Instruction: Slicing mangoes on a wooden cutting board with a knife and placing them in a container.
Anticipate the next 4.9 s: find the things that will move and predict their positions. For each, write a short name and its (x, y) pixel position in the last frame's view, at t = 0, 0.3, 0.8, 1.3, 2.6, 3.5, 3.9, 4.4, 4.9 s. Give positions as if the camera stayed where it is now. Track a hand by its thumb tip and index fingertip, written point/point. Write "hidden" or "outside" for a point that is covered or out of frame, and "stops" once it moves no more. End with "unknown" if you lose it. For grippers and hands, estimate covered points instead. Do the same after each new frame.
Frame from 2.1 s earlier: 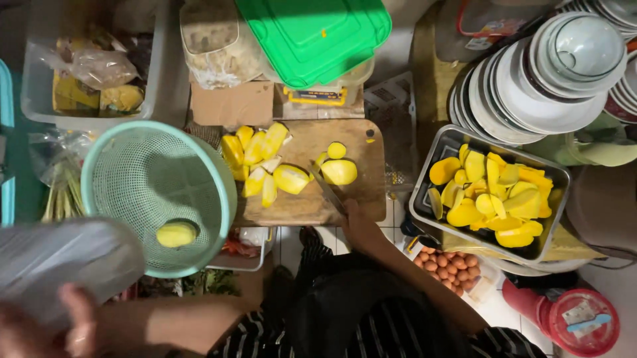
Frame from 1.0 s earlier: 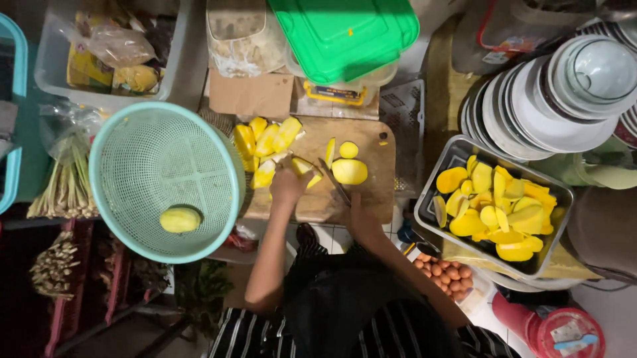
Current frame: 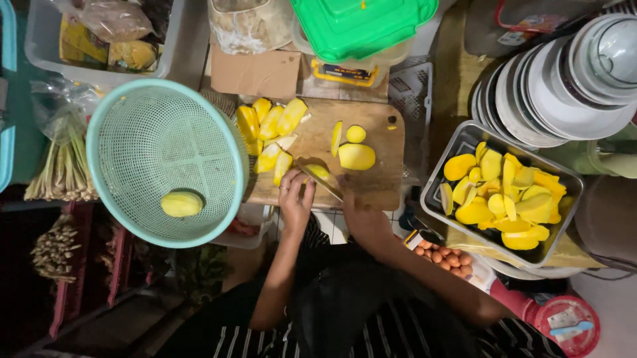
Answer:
red-handled knife: (328, 188) (327, 191) (330, 182) (331, 179) (337, 162) (348, 194) (335, 186) (329, 179) (332, 167)
peeled mango chunk: (314, 174) (317, 174) (330, 178) (329, 180) (328, 173) (334, 177) (333, 178) (331, 180) (327, 183)
left hand: (312, 179)/(310, 177) (313, 180)/(313, 179) (327, 184)/(327, 184) (329, 188)/(328, 188) (338, 179)/(321, 158) (334, 184)/(331, 176) (333, 185)/(328, 177) (332, 191)/(327, 184) (325, 188)/(322, 180)
right hand: (348, 207)/(350, 197) (354, 215)/(355, 210) (352, 193)/(351, 197) (352, 193)/(352, 193) (350, 172)/(349, 175) (360, 211)/(366, 203) (352, 205)/(354, 190) (347, 196)/(348, 190) (339, 182)/(346, 183)

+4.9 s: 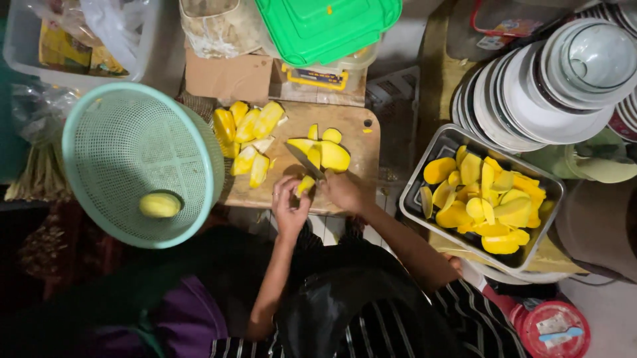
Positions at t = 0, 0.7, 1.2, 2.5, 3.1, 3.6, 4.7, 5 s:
red-handled knife: (315, 170) (327, 174) (313, 197) (297, 172) (308, 175) (310, 184) (305, 188) (310, 172)
peeled mango chunk: (306, 185) (305, 184) (305, 187) (299, 180) (299, 182) (298, 181) (295, 186) (288, 185)
left hand: (304, 190)/(300, 182) (304, 187)/(300, 180) (306, 189)/(304, 183) (299, 183)/(296, 178) (300, 186)/(298, 179) (299, 190)/(293, 181) (299, 190)/(291, 184) (283, 185)/(273, 180)
right hand: (321, 185)/(328, 186) (331, 165)/(336, 182) (327, 209)/(331, 203) (312, 187)/(312, 181) (315, 188)/(319, 184) (318, 208)/(325, 198) (315, 204)/(320, 197) (313, 192)/(319, 186)

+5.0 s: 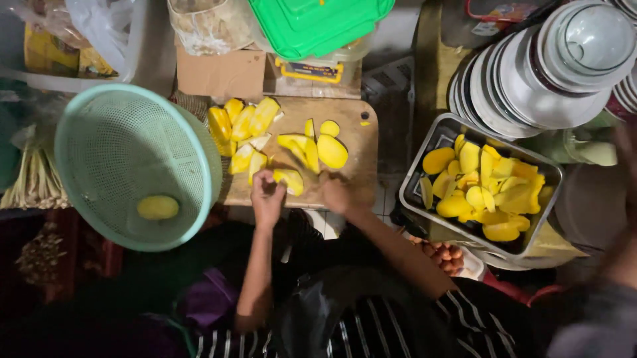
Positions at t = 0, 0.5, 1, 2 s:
red-handled knife: (311, 167) (319, 181) (318, 181) (346, 169)
left hand: (284, 182)/(273, 177) (298, 188)/(300, 177) (295, 184)/(293, 175) (326, 152)/(320, 132)
right hand: (315, 187)/(320, 181) (325, 201)/(330, 197) (325, 195)/(331, 190) (342, 176)/(357, 149)

